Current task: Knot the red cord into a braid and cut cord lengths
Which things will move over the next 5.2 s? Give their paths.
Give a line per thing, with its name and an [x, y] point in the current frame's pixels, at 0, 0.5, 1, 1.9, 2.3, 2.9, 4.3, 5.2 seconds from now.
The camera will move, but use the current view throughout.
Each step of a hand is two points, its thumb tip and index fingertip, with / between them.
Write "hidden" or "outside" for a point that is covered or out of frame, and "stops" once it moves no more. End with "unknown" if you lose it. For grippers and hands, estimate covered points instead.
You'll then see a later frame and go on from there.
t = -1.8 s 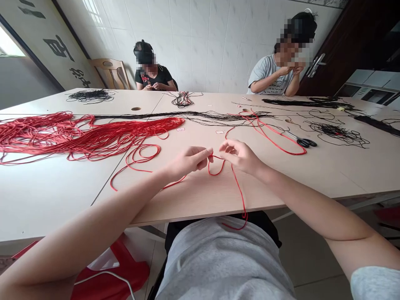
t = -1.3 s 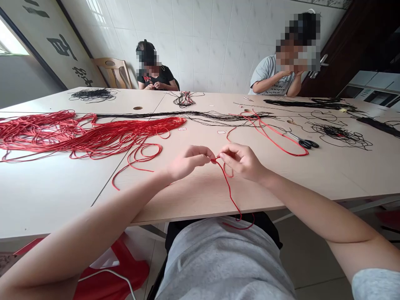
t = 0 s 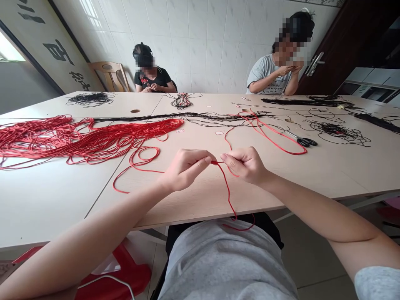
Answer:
red cord with braided section: [214, 163] [216, 167] [216, 166] [213, 156] [215, 161] [214, 160] [207, 148] [216, 156]
left hand: [211, 161]/[217, 166] [218, 169]/[206, 179] [217, 165]/[208, 175] [210, 156]/[212, 167] [216, 163]/[212, 173] [214, 161]/[213, 167] [208, 148]/[206, 160] [216, 158]/[210, 169]
right hand: [223, 158]/[245, 167] [218, 161]/[241, 167] [221, 159]/[240, 163] [222, 149]/[223, 160] [215, 159]/[216, 168] [215, 156]/[219, 166] [219, 144]/[219, 153] [216, 154]/[226, 160]

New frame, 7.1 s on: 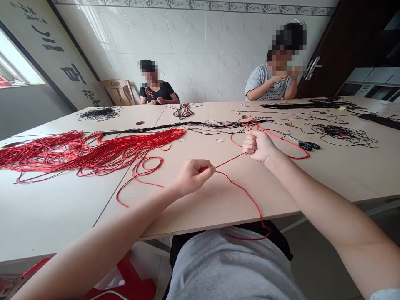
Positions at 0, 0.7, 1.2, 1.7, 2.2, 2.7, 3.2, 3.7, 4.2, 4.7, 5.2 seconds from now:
red cord with braided section: [216, 169] [188, 146] [193, 150] [201, 157] [201, 156] [204, 155] [211, 154] [220, 154] [234, 183] [239, 197] [234, 208]
left hand: [212, 169]/[208, 179] [188, 144]/[184, 150] [194, 149]/[188, 157] [198, 156]/[186, 163] [198, 147]/[205, 164] [194, 141]/[214, 157] [206, 155]/[219, 150] [185, 138]/[192, 130] [172, 181]/[172, 174] [189, 206]/[188, 206] [211, 267]/[204, 265]
right hand: [246, 134]/[259, 139] [220, 145]/[215, 175] [290, 106]/[265, 135] [229, 142]/[249, 153] [239, 133]/[239, 144] [251, 129]/[255, 136] [209, 160]/[206, 163] [226, 160]/[222, 169] [249, 189]/[242, 201] [254, 200]/[249, 212] [247, 211]/[250, 223]

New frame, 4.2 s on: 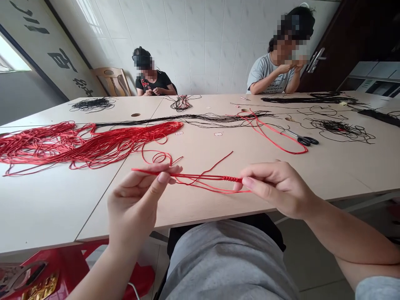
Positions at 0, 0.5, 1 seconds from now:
red cord with braided section: [230, 178] [235, 192] [230, 203]
left hand: [166, 176]/[165, 169] [183, 201]/[183, 201] [203, 264]/[197, 260]
right hand: [245, 184]/[238, 196] [250, 196]/[245, 207] [242, 207]/[245, 218]

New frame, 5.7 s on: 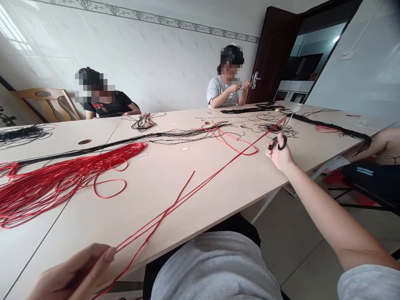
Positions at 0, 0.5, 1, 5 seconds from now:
red cord with braided section: [194, 192] [194, 192] [186, 201] [159, 159]
black-handled scissors: [283, 133] [284, 136] [266, 146] [276, 144]
right hand: [284, 132]/[272, 145] [301, 133]/[277, 147] [281, 150]/[257, 162] [290, 136]/[270, 140]

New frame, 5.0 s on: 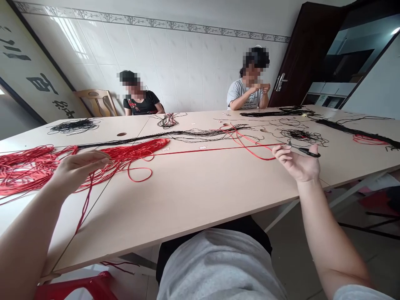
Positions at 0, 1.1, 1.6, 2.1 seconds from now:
red cord with braided section: [181, 152] [173, 156] stops
left hand: [111, 160]/[111, 161] [104, 171]/[107, 169] stops
right hand: [316, 142]/[292, 145] [305, 141]/[291, 145] [303, 140]/[290, 146] [307, 139]/[292, 146]

